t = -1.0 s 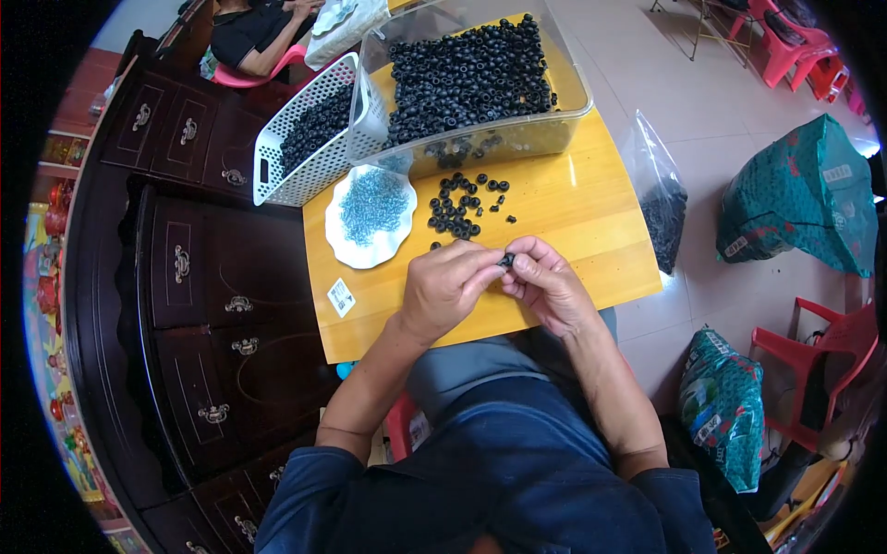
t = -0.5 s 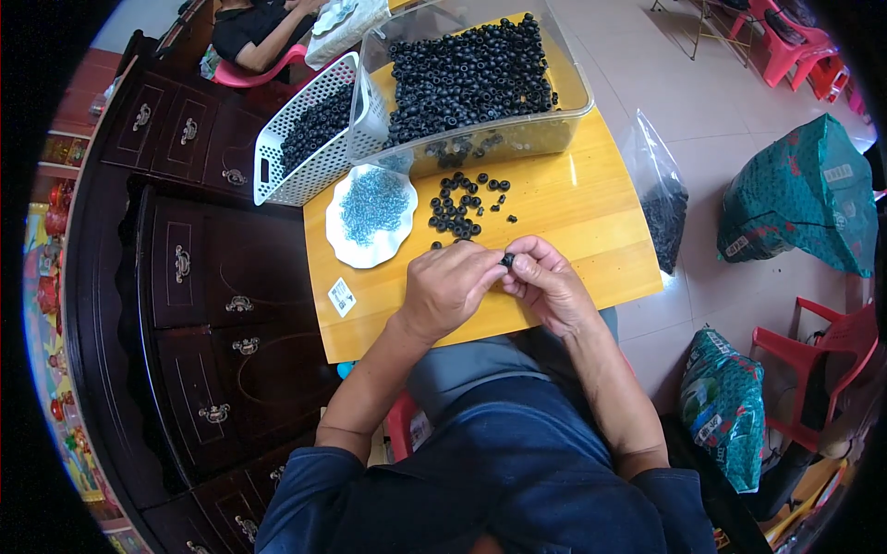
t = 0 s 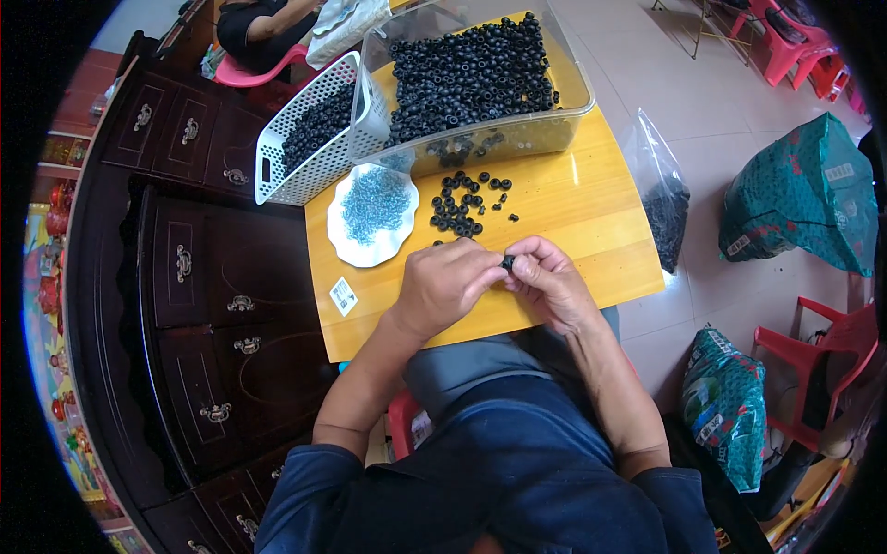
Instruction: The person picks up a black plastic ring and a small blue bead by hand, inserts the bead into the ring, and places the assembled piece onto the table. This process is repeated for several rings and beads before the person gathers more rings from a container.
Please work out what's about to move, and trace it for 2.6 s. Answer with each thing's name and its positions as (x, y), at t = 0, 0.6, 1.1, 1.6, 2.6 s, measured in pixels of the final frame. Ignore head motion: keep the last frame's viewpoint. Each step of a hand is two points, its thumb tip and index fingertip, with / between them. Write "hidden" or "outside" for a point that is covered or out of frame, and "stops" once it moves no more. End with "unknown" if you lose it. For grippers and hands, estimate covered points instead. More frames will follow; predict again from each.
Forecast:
black plastic ring: (507, 262) (509, 294) (497, 301) (457, 274) hidden
left hand: (495, 273)/(496, 258) (506, 311)/(515, 284) (499, 313)/(499, 293) (451, 288)/(463, 270) (428, 168)/(410, 139)
right hand: (520, 261)/(513, 252) (510, 291)/(521, 272) (507, 302)/(524, 280) (502, 276)/(516, 260) (524, 94)/(520, 82)

